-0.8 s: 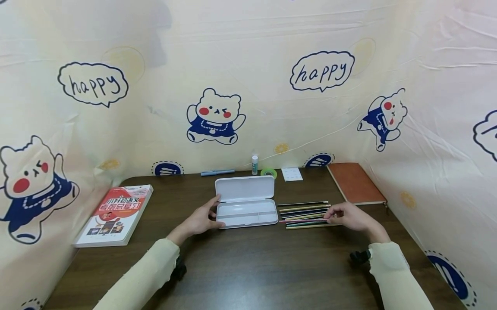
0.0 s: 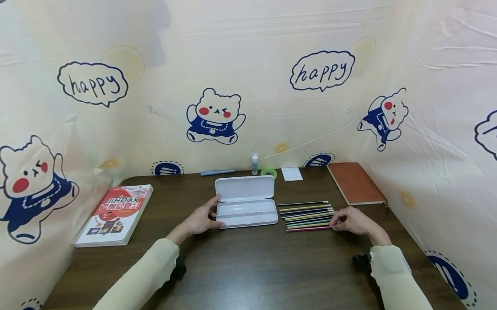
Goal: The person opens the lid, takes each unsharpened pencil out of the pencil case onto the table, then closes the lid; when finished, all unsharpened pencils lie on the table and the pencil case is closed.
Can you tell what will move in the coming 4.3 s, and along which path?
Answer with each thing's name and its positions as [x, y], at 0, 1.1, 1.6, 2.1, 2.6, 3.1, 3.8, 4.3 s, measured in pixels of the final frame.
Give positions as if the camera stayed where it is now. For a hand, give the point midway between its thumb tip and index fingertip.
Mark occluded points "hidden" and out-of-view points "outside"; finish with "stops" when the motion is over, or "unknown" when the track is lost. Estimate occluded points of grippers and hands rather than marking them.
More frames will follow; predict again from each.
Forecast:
white pencil case with hinged lid: [246, 202] [246, 202] [246, 202] [246, 203] [246, 205] [246, 210] stops
right hand: [324, 228] [289, 195] [271, 191] [265, 188] [266, 191] [268, 192] [263, 208] [262, 209]

